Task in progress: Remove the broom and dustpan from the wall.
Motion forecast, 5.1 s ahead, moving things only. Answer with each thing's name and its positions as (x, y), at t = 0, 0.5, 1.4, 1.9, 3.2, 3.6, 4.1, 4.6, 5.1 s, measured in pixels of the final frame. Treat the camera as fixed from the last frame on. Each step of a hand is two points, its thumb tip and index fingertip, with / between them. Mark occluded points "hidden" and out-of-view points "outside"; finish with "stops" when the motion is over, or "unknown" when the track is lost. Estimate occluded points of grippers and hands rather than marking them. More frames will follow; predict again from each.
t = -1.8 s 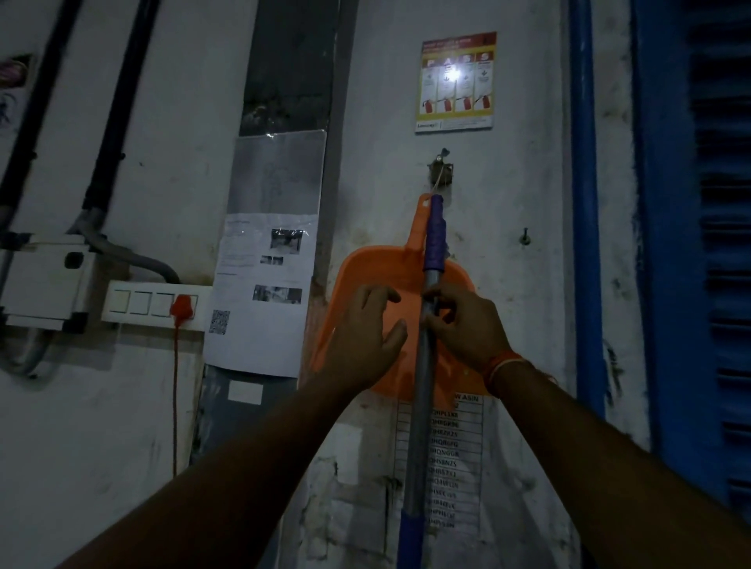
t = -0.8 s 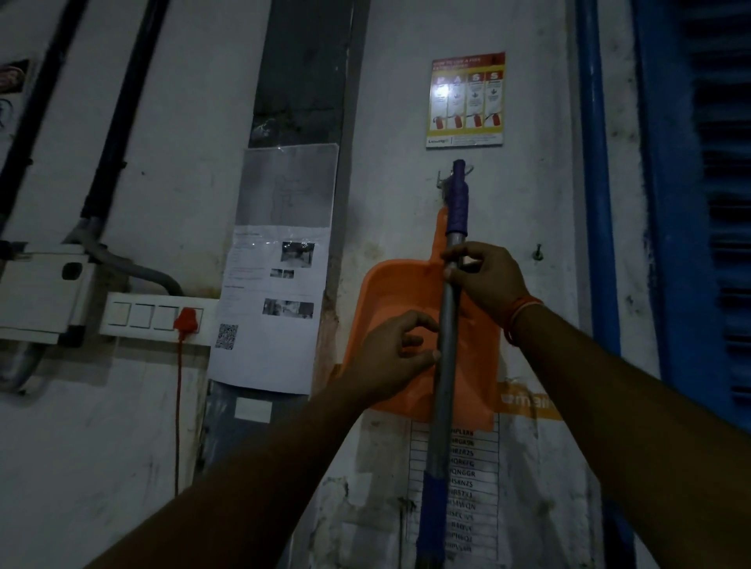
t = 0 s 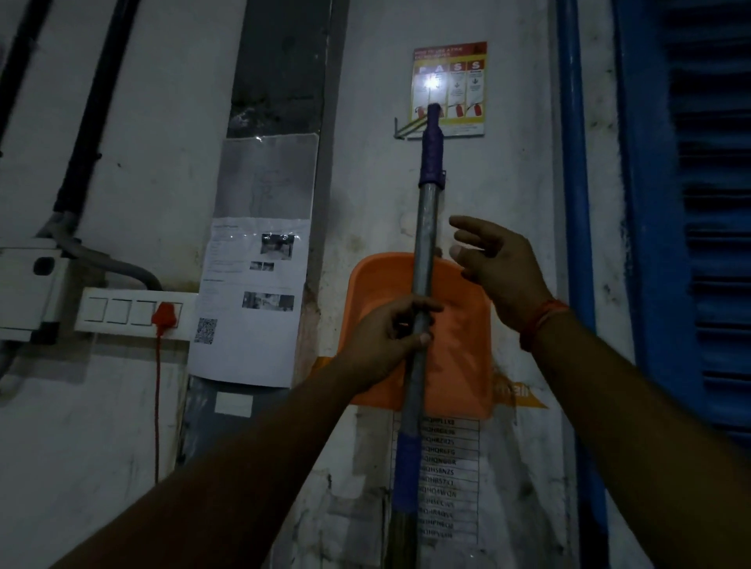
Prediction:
grass broom with grey and purple handle: (406, 469) (428, 461) (448, 390) (477, 368) (455, 418) (468, 386) (508, 370) (546, 332) (563, 328)
left hand: (425, 335)/(438, 306) (438, 324)/(448, 294) (421, 369)/(417, 351) (447, 434)/(447, 406) (354, 390)/(358, 366) (377, 355)/(383, 341) (411, 306)/(415, 294) (437, 241)/(439, 223) (446, 252)/(449, 231)
right hand: (454, 249)/(454, 219) (437, 391)/(435, 376) (452, 348)/(451, 336) (500, 336)/(502, 328) (460, 425)/(436, 408) (463, 390)/(449, 357) (492, 332)/(482, 314) (533, 290)/(515, 273) (545, 284)/(529, 271)

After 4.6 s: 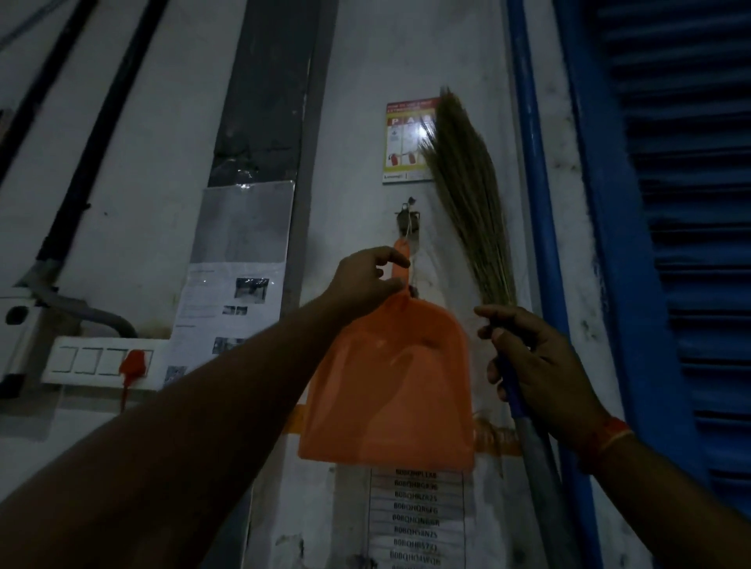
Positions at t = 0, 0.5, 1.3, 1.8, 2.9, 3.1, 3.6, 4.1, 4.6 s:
grass broom with grey and purple handle: (509, 375) (525, 371) (553, 386) (517, 425) (509, 443) (516, 431) (534, 435) (526, 432) (498, 439)
orange plastic dustpan: (390, 375) (402, 378) (414, 316) (374, 351) (388, 400) (395, 408) (398, 436) (371, 418) (294, 397)
left hand: (405, 282)/(408, 264) (418, 292)/(421, 271) (409, 230)/(414, 204) (304, 284)/(288, 260) (280, 426)/(268, 405) (280, 449)/(274, 425) (264, 504)/(292, 499) (246, 515)/(279, 498) (261, 524)/(280, 486)
right hand: (499, 330)/(480, 312) (511, 323)/(495, 310) (540, 337)/(524, 324) (487, 383)/(485, 364) (469, 424)/(464, 403) (478, 420)/(471, 398) (491, 424)/(482, 400) (484, 411)/(478, 386) (457, 408)/(457, 380)

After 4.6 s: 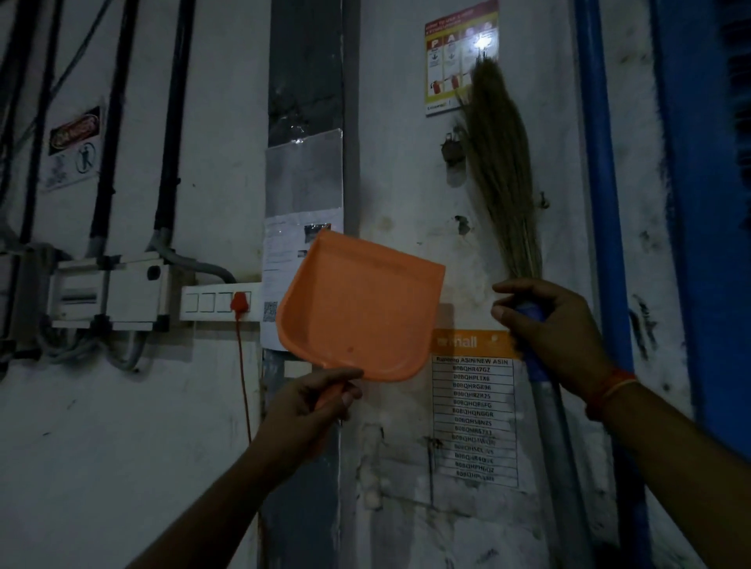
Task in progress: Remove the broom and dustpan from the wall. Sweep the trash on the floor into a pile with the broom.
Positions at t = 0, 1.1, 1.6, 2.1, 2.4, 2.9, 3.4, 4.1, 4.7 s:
grass broom with grey and purple handle: (534, 334) (378, 423) outside outside outside outside outside outside hidden
orange plastic dustpan: (361, 309) (175, 415) outside hidden hidden hidden hidden hidden hidden
left hand: (348, 395)/(359, 372) (190, 556)/(200, 514) outside unknown
right hand: (497, 312)/(497, 290) (344, 383)/(348, 360) outside outside outside outside unknown

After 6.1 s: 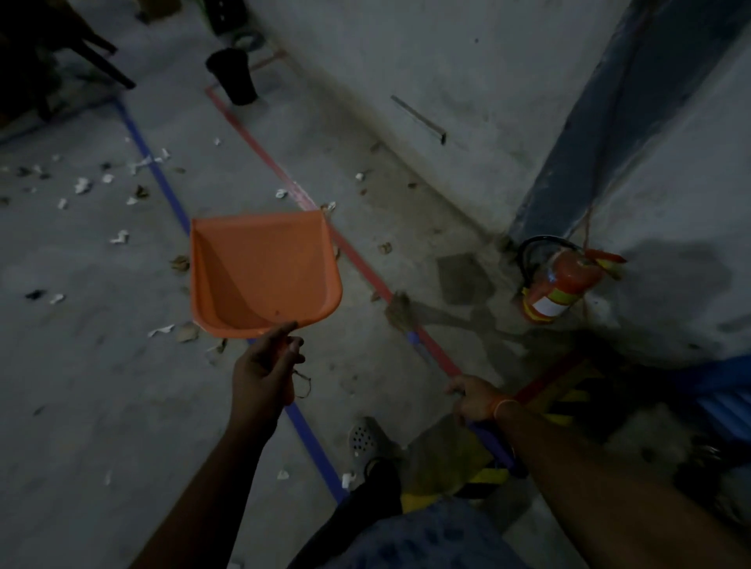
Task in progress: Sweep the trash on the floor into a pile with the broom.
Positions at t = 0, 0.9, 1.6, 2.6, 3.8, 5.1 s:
grass broom with grey and purple handle: (414, 339) (396, 236) (330, 196) (386, 137) (317, 153) (230, 199)
orange plastic dustpan: (265, 273) (215, 213) (221, 168) (219, 110) (201, 113) (96, 163)
crumpled white paper scrap: (280, 194) (280, 194) (280, 194) (280, 194) (280, 194) (195, 180)
left hand: (296, 342)/(292, 324) (254, 270)/(250, 255) (269, 214)/(265, 201) (258, 155)/(257, 144) (239, 157)/(237, 144) (150, 203)/(146, 190)
right hand: (458, 412)/(446, 395) (438, 294)/(425, 285) (403, 237)/(388, 228) (411, 176)/(409, 171) (370, 189)/(361, 181) (276, 223)/(269, 220)

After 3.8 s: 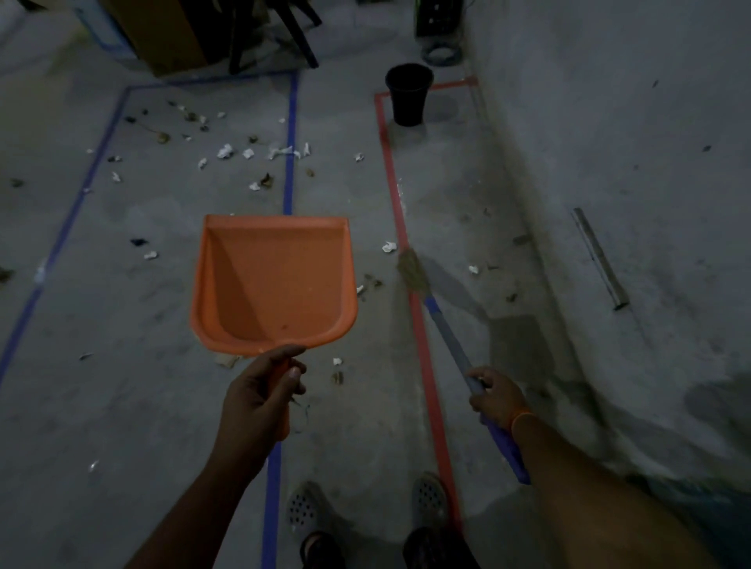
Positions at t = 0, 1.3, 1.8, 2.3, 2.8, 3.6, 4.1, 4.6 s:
grass broom with grey and purple handle: (432, 306) (301, 312) (278, 326) (207, 380) (251, 467) (120, 381) (306, 312) (432, 279)
orange plastic dustpan: (276, 284) (112, 306) outside outside outside outside outside (181, 140)
crumpled white paper scrap: (388, 246) (274, 274) (253, 253) stops
left hand: (294, 371)/(302, 350) (149, 387)/(155, 363) (10, 424)/(18, 400) outside outside outside (8, 307)/(15, 288) (187, 210)/(196, 196)
right hand: (477, 403)/(470, 379) (335, 376)/(331, 358) (315, 418)/(314, 392) (247, 464)/(249, 435) outside/(260, 558) (132, 508)/(139, 475) (292, 409)/(304, 389) (410, 345)/(419, 339)

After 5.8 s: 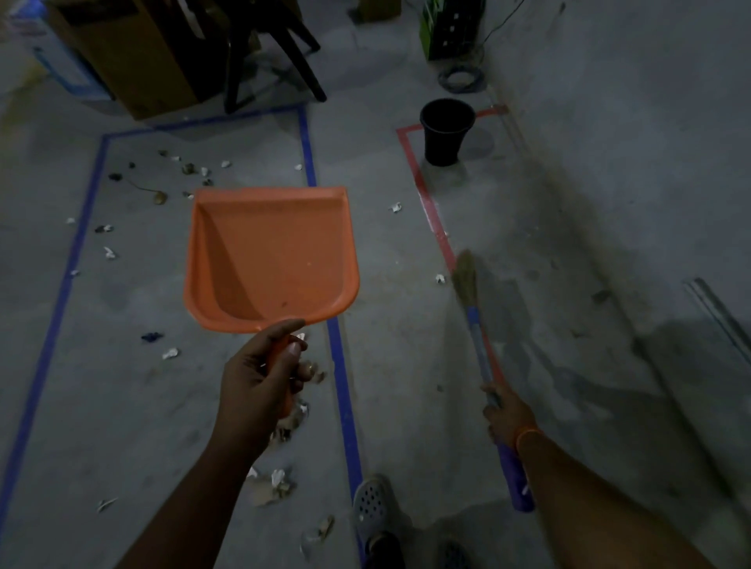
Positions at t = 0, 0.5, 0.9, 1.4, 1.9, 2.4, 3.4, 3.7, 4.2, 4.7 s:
grass broom with grey and purple handle: (474, 318) (347, 316) (349, 240) (398, 191) (307, 177) (334, 147) (274, 108) (276, 109) (219, 131) (267, 86)
orange plastic dustpan: (272, 258) (166, 259) (159, 192) (211, 98) (184, 57) (145, 57) (99, 47) (107, 38) (87, 6) outside
left hand: (294, 348)/(300, 325) (200, 336)/(205, 315) (202, 265)/(205, 246) (252, 157)/(249, 144) (230, 114)/(227, 95) (193, 108)/(189, 95) (156, 91)/(150, 79) (164, 76)/(156, 65) (150, 46)/(141, 35) (158, 39)/(149, 29)
right hand: (493, 412)/(482, 392) (397, 388)/(382, 376) (413, 317)/(397, 304) (434, 237)/(424, 231) (384, 208)/(371, 205) (375, 180)/(365, 176) (333, 133)/(323, 131) (326, 124)/(317, 124) (289, 121)/(281, 127) (329, 98)/(319, 97)

